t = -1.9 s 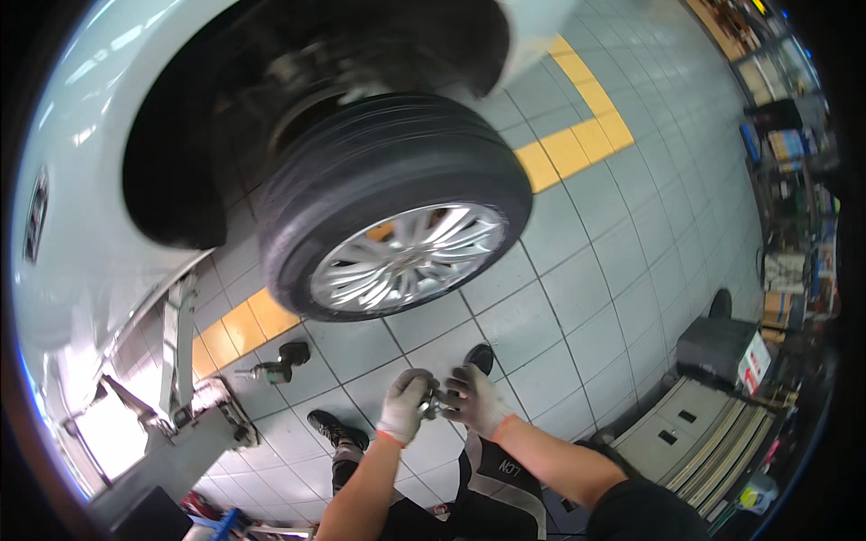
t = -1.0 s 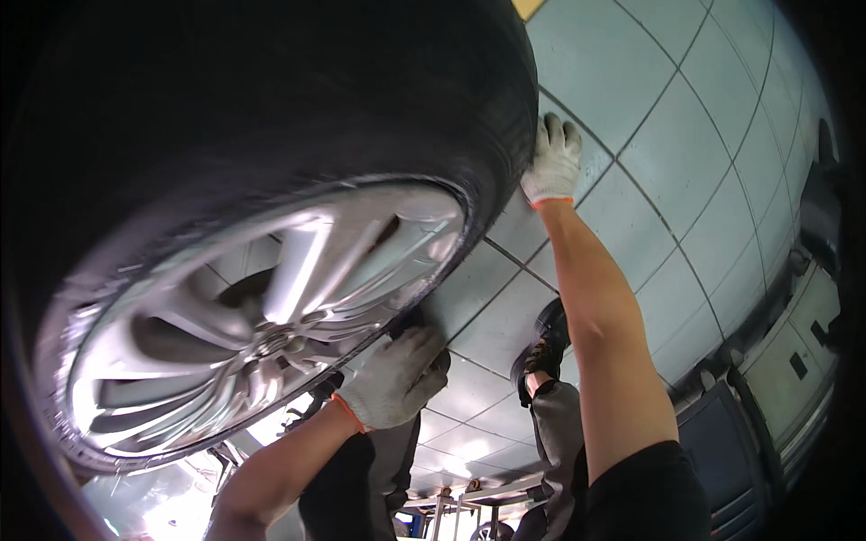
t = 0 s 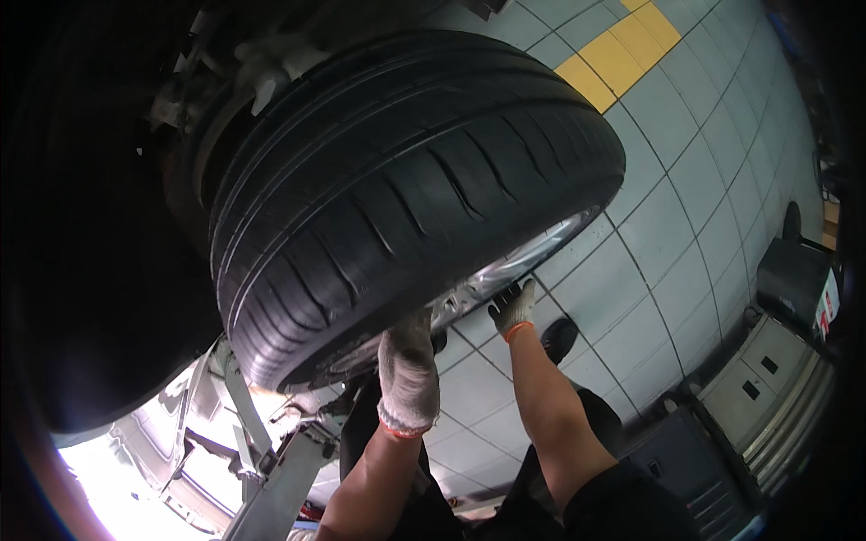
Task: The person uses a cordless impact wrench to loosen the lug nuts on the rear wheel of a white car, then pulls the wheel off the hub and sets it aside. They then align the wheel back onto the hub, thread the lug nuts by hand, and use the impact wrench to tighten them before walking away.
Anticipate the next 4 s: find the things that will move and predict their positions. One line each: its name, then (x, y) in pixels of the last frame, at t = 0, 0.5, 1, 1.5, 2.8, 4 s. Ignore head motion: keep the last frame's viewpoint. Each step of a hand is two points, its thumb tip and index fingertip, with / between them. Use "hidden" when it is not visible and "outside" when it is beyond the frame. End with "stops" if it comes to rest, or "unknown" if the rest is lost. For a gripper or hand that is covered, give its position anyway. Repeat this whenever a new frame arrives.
car wheel with silver alloy rim: (419, 237) (409, 235) (349, 203) (315, 170) (299, 226) (304, 217)
left hand: (410, 345)/(407, 293) (336, 323)/(347, 266) (213, 320)/(224, 244) (186, 322)/(184, 242) (240, 415)/(214, 342) (309, 387)/(285, 390)
right hand: (534, 280)/(511, 284) (518, 272)/(498, 256) (491, 211)/(471, 209) (477, 158)/(456, 149) (488, 145)/(465, 134) (479, 141)/(449, 124)

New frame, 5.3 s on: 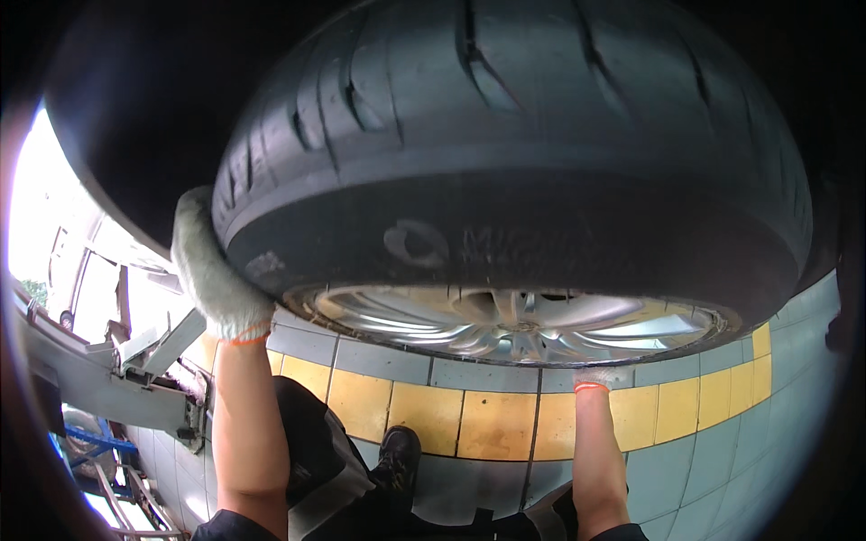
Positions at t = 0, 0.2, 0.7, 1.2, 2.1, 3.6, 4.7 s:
car wheel with silver alloy rim: (514, 250) (512, 260) (519, 275) (503, 253) (495, 280) (516, 264) (516, 264)
chrome lug nut: (600, 449) (600, 449) (600, 449) (600, 449) (574, 443) (558, 330) (565, 270)
left hand: (190, 212)/(223, 195) (191, 210)/(219, 193) (193, 206)/(217, 189) (506, 298)/(520, 298) (499, 292)/(503, 304) (514, 297)/(538, 307) (510, 297)/(530, 293)
right hand: (638, 344)/(624, 322) (639, 344)/(622, 320) (641, 332)/(632, 313) (619, 332)/(605, 318) (568, 444)/(578, 436) (547, 355)/(557, 332) (557, 282)/(557, 285)

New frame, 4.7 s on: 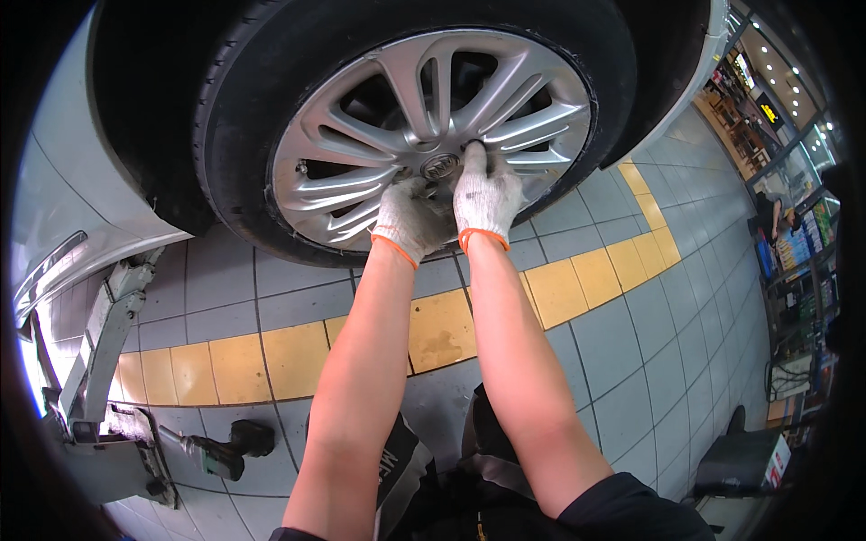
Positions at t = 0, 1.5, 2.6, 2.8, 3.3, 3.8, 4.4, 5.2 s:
chrome lug nut: (495, 325) (495, 325) (495, 325) (495, 325) (495, 325) (495, 325) (479, 304) (423, 200)
left hand: (427, 177)/(445, 170) (416, 171)/(439, 165) (415, 170)/(435, 163) (415, 170)/(434, 163) (416, 170)/(436, 162) (413, 183)/(444, 196) (411, 207)/(434, 211) (414, 212)/(432, 210)
right hand: (473, 146)/(471, 155) (478, 139)/(469, 152) (480, 134)/(467, 150) (477, 137)/(462, 150) (479, 135)/(465, 148) (519, 183)/(512, 198) (475, 315)/(476, 305) (420, 193)/(436, 187)

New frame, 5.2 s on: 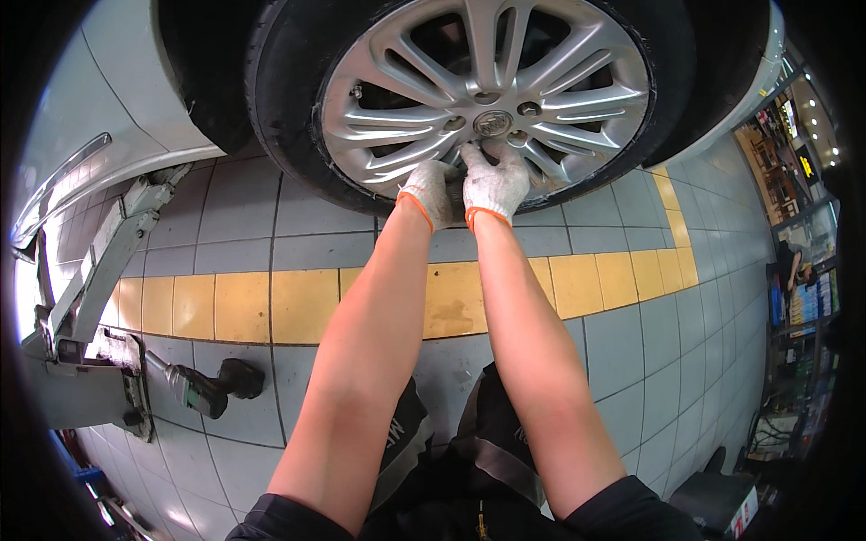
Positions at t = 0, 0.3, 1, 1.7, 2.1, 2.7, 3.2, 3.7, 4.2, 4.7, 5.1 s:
chrome lug nut: (530, 315) (530, 315) (530, 315) (530, 315) (530, 315) (530, 315) (530, 315) (524, 320) (541, 178) (519, 133) (522, 133)
left hand: (454, 168)/(471, 171) (458, 168)/(475, 170) (454, 166)/(475, 168) (445, 159)/(466, 162) (446, 155)/(468, 158) (440, 148)/(461, 152) (449, 165)/(465, 176) stops
right hand: (465, 147)/(481, 146) (471, 145)/(485, 150) (475, 143)/(490, 146) (477, 141)/(492, 146) (479, 145)/(489, 150) (472, 134)/(482, 140) (536, 279)/(538, 279) (519, 319)/(524, 322) (537, 194)/(537, 188) (505, 134)/(516, 131) (510, 134)/(523, 136)

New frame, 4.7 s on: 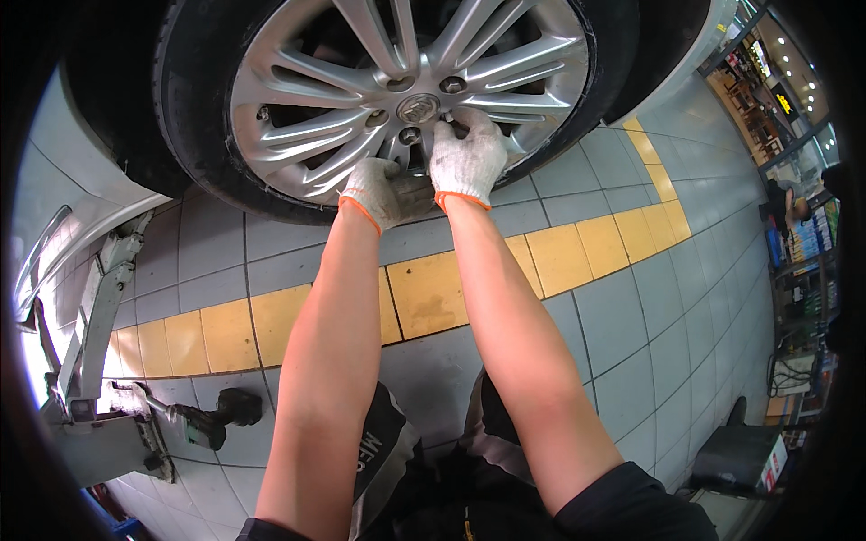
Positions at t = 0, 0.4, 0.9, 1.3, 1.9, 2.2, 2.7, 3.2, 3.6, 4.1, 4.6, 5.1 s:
chrome lug nut: (505, 310) (505, 310) (505, 310) (505, 310) (505, 310) (505, 310) (505, 310) (458, 253) (380, 126) (355, 122) (361, 115) (361, 110)
left hand: (397, 166)/(421, 168) (397, 164)/(421, 168) (395, 167)/(417, 170) (398, 168)/(420, 171) (398, 165)/(420, 170) (392, 165)/(415, 169) (396, 161)/(419, 168) (398, 163)/(421, 169) (400, 157)/(422, 158) (376, 127)/(408, 128) (404, 115)/(397, 115) (420, 115)/(402, 114)
right hand: (443, 121)/(455, 115) (448, 119)/(465, 119) (451, 120)/(468, 117) (444, 128)/(461, 116) (441, 128)/(460, 119) (439, 122)/(460, 118) (462, 273)/(464, 265) (454, 262)/(462, 252) (402, 132)/(415, 122) (371, 126)/(386, 118) (381, 110)/(390, 121) (377, 108)/(386, 111)

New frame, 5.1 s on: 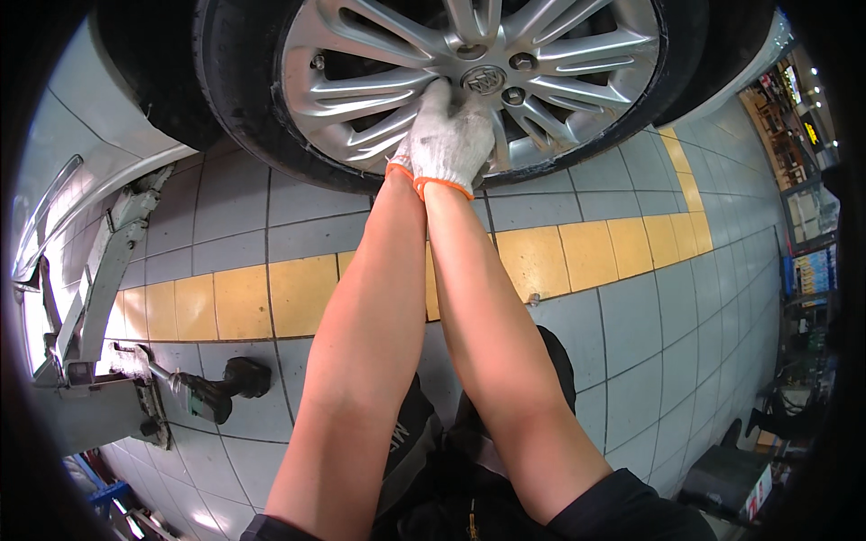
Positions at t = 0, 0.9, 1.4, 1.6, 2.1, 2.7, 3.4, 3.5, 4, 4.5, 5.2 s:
chrome lug nut: (441, 84) (443, 78) (455, 77) (456, 85) (457, 105) (458, 127) stops
chrome lug nut: (534, 298) (534, 298) (534, 298) (534, 298) (534, 298) (524, 164) (500, 100) (500, 98) (499, 97) (495, 92) (494, 86)
left hand: (490, 99)/(467, 95) (469, 99)/(453, 96) (435, 96)/(422, 95) (420, 111)/(433, 123) (445, 149)/(459, 163) (465, 169)/(482, 180) (492, 205)/(485, 194) (489, 191)/(489, 190) (477, 188)/(480, 189) (475, 193)/(482, 187) (483, 190)/(479, 184)
right hand: (445, 85)/(450, 89) (447, 73)/(448, 81) (425, 72)/(412, 92) (414, 95)/(410, 109) (542, 288)/(552, 293) (521, 175)/(523, 161) (501, 102)/(513, 100) (493, 100)/(501, 105) (492, 99)/(509, 102) (504, 88)/(509, 89) (489, 95)/(485, 118)

